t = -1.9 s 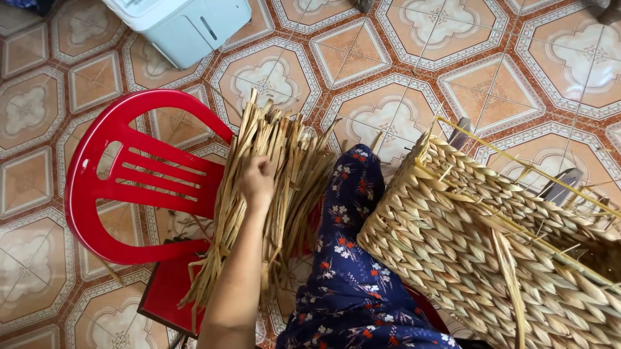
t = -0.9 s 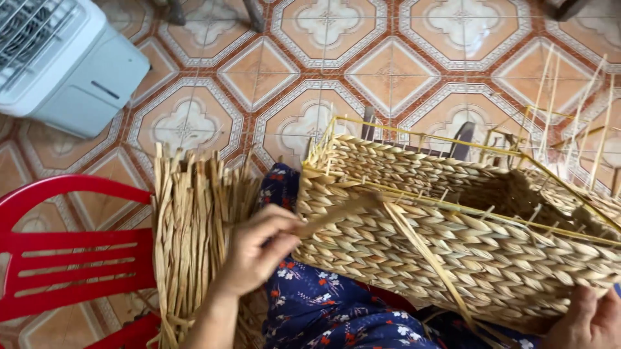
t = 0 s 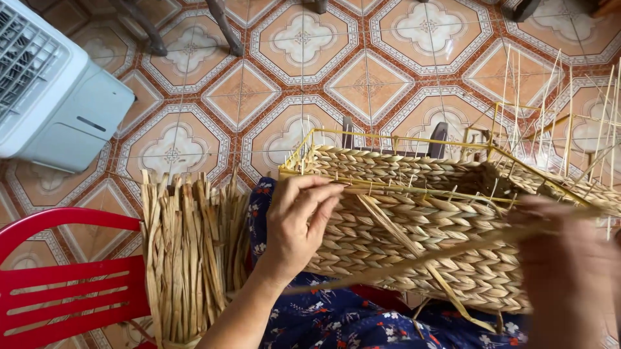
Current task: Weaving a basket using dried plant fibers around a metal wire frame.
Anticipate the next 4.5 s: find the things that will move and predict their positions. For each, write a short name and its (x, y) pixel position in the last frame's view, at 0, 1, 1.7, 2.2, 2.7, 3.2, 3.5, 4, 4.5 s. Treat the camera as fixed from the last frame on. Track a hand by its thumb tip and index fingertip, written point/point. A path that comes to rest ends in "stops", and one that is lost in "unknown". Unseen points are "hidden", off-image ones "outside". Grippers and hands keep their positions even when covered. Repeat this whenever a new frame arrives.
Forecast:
dried fiber strand: (427, 258) (523, 244) (468, 206) (494, 244) (501, 247) (487, 265) (481, 279) (470, 210) (482, 225)
left hand: (349, 209)/(347, 196) (360, 205)/(365, 197) (383, 202)/(386, 190) (380, 190)/(379, 185) (379, 187)/(377, 183) (381, 186)/(379, 186) (384, 191)/(385, 192) (368, 185)/(374, 172) (395, 189)/(400, 182)
right hand: (527, 230)/(518, 218) (383, 199)/(389, 183) (439, 206)/(438, 197) (438, 198)/(452, 164) (435, 212)/(437, 186) (407, 204)/(403, 191) (409, 211)/(409, 189) (497, 227)/(507, 222) (452, 227)/(441, 198)

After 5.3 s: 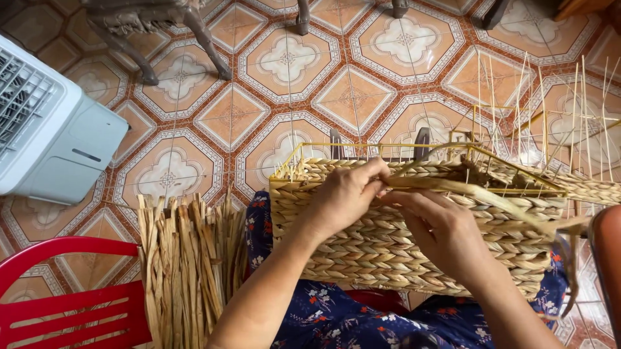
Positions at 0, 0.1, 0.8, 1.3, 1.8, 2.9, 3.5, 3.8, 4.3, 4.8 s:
woven basket on yellow wire frame: (412, 225) (413, 225) (409, 223) (407, 221) (406, 219) (399, 221) (401, 218) (403, 218) (403, 218) (406, 214)
dried fiber strand: (475, 194) (486, 219) (485, 237) (448, 241) (470, 252) (463, 254) (468, 258) (471, 259) (468, 260) (458, 251)
left hand: (382, 181)/(385, 180) (384, 186)/(388, 186) (388, 191)/(387, 183) (383, 182)/(379, 173) (393, 203)/(393, 196) (379, 208)/(380, 200) (375, 210)/(377, 198) (374, 212)/(377, 199) (384, 195)/(377, 179) (370, 171)/(371, 153)
right hand: (403, 207)/(392, 196) (407, 207)/(404, 184) (409, 207)/(426, 195) (487, 279)/(481, 251) (533, 185)/(518, 182) (380, 179)/(376, 183) (410, 173)/(380, 170) (389, 177)/(384, 175) (413, 162)/(396, 157) (430, 171)/(420, 169)

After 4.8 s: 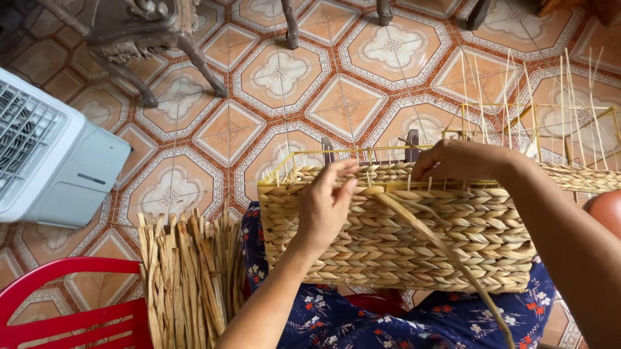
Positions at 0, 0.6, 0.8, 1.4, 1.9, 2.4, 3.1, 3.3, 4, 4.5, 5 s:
dried fiber strand: (451, 257) (456, 269) (459, 270) (430, 246) (419, 265) (421, 265) (503, 177) (505, 224) (514, 210) (524, 210) (528, 215)
left hand: (357, 183)/(355, 166) (415, 189)/(422, 184) (422, 197)/(422, 190) (348, 198)/(351, 192) (301, 127)/(315, 88) (380, 177)/(388, 167) (386, 194)/(380, 184) (381, 195)/(381, 182) (403, 185)/(404, 180) (403, 189)/(407, 182) (410, 190)/(411, 185)
right hand: (418, 179)/(409, 178) (419, 171)/(407, 176) (418, 161)/(405, 163) (429, 226)/(430, 198) (411, 218)/(413, 191) (443, 226)/(427, 210) (430, 210)/(421, 194) (420, 195)/(412, 169) (426, 202)/(426, 171) (427, 199)/(425, 184) (447, 201)/(449, 186)

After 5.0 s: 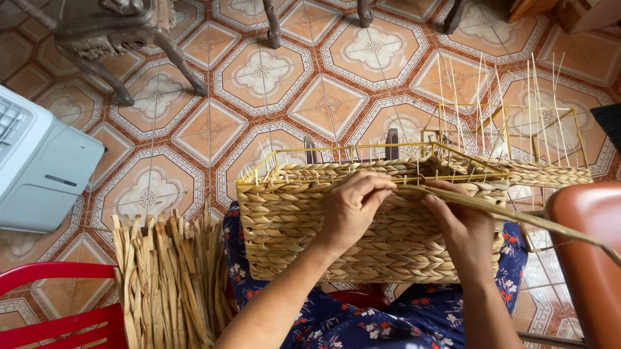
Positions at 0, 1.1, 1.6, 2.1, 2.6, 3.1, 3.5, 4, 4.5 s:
woven basket on yellow wire frame: (373, 219) (368, 219) (366, 218) (369, 217) (368, 218) (366, 218) (361, 218) stops
dried fiber strand: (505, 213) (448, 171) (479, 186) (482, 197) (491, 193) (472, 176) (516, 175) (528, 205) (537, 221)
left hand: (392, 191)/(392, 186) (390, 183)/(390, 179) (390, 184)/(398, 183) (402, 180)/(404, 177) (415, 186)/(411, 185) (398, 179)/(399, 174) (406, 182)/(408, 180) (404, 183)/(412, 182) (408, 178)/(412, 173)
right hand: (428, 201)/(430, 186) (423, 197)/(408, 175) (444, 181)/(441, 177) (442, 208)/(426, 210) (438, 190)/(433, 177) (429, 193)/(414, 188) (466, 183)/(462, 165) (486, 201)/(492, 194) (464, 226)/(474, 213)

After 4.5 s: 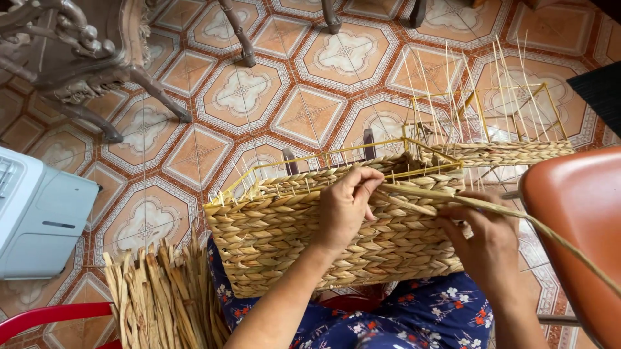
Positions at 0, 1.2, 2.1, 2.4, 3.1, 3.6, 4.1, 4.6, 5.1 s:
dried fiber strand: (505, 210) (453, 235) (514, 218) (505, 192) (509, 101) (506, 170) (508, 177) (504, 185) (509, 181)
left hand: (378, 182)/(381, 177) (389, 184)/(389, 185) (387, 186)/(385, 182) (383, 183)/(378, 182) (388, 180)/(384, 182) (399, 180)/(399, 180) (397, 185)/(396, 172) (405, 179)/(404, 176) (399, 185)/(399, 181)
right hand: (439, 223)/(447, 209) (439, 174)/(433, 163) (491, 215)/(477, 209) (483, 192)/(467, 205) (446, 193)/(432, 177) (428, 183)/(423, 163) (446, 180)/(450, 177) (464, 223)/(465, 212) (452, 179)/(460, 145)

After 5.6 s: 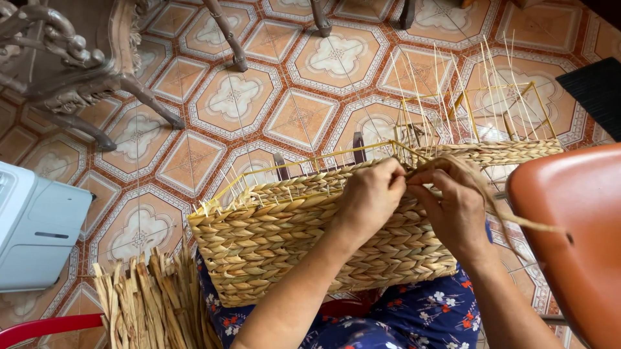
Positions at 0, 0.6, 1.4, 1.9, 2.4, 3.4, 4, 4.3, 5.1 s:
dried fiber strand: (490, 211) (474, 214) (471, 225) (519, 194) (515, 135) (466, 179) (489, 166) (488, 208) (467, 227)
left hand: (400, 177)/(399, 180) (399, 184)/(401, 180) (384, 173)/(383, 165) (414, 188)/(414, 182) (406, 177)/(403, 176) (412, 184)/(407, 169) (427, 192)/(429, 181) (427, 202)/(428, 194) (423, 201)/(428, 192)
right hand: (412, 189)/(417, 179) (455, 173)/(451, 156) (460, 178)/(452, 167) (466, 189)/(464, 178) (417, 186)/(417, 177) (466, 186)/(469, 181) (540, 156)/(546, 148) (535, 166)/(514, 163) (460, 187)/(455, 176)

